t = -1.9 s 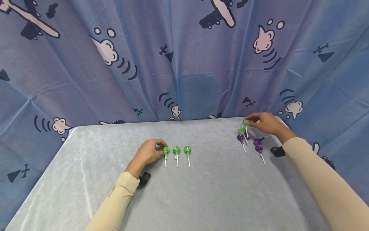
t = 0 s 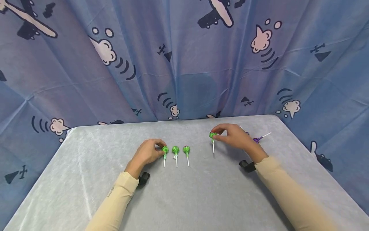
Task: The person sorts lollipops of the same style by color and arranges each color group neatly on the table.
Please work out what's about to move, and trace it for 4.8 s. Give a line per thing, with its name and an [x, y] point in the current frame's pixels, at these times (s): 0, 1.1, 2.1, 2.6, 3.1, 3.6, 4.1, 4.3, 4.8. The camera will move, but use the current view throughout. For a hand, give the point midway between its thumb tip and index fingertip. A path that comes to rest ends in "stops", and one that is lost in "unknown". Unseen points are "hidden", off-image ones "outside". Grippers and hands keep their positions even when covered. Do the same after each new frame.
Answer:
green lollipop: [213, 137] [201, 148] stops
right hand: [218, 135] [206, 146] [205, 148] [205, 148] [205, 148] [205, 148] [208, 146] [215, 138] [237, 127]

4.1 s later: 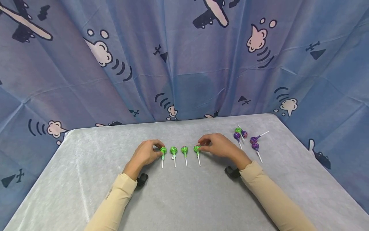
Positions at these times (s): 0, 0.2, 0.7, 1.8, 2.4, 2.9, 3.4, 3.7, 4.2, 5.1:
right hand: [205, 145] [213, 138] [235, 126] [244, 127] [243, 129] [242, 130] [242, 130] stops

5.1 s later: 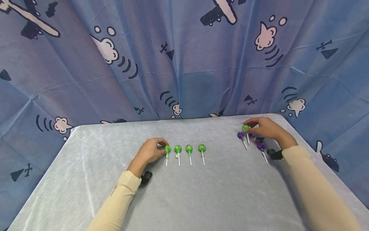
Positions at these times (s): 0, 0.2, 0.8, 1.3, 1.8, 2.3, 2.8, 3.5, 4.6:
green lollipop: [246, 130] [246, 131] [240, 134] [234, 137] [225, 140] [219, 145] [215, 148] [214, 150] [213, 149]
right hand: [250, 128] [249, 128] [245, 131] [238, 135] [229, 138] [224, 143] [220, 146] stops

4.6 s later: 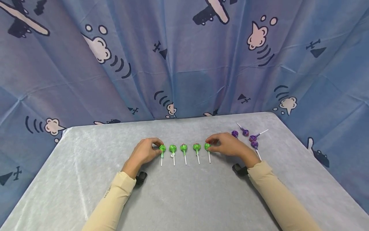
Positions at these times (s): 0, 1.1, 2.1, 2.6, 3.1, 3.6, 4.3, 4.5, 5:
purple lollipop: [254, 138] [254, 138] [254, 138] [256, 139] [257, 138] [258, 137] [258, 138] [259, 138] [262, 139]
right hand: [213, 146] [251, 129] [261, 136] [261, 139] [262, 138] [263, 137] [263, 138] [265, 137] [267, 137]

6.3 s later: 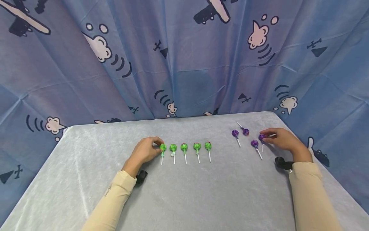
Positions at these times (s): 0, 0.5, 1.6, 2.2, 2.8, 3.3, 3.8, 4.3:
purple lollipop: [262, 139] [262, 138] [263, 133] [256, 131] [243, 131] [233, 133] [213, 139] [190, 148]
right hand: [267, 137] [266, 137] [268, 131] [260, 128] [247, 130] [238, 132] [219, 138] [195, 146]

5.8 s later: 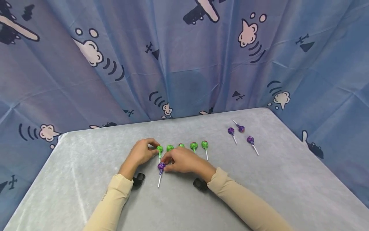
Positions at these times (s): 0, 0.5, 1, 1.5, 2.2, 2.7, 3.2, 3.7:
purple lollipop: [241, 129] [241, 129] [241, 129] [243, 130] [245, 130] stops
right hand: [169, 166] [169, 165] [193, 140] [233, 122] [250, 126] [256, 126] [254, 129] [253, 129]

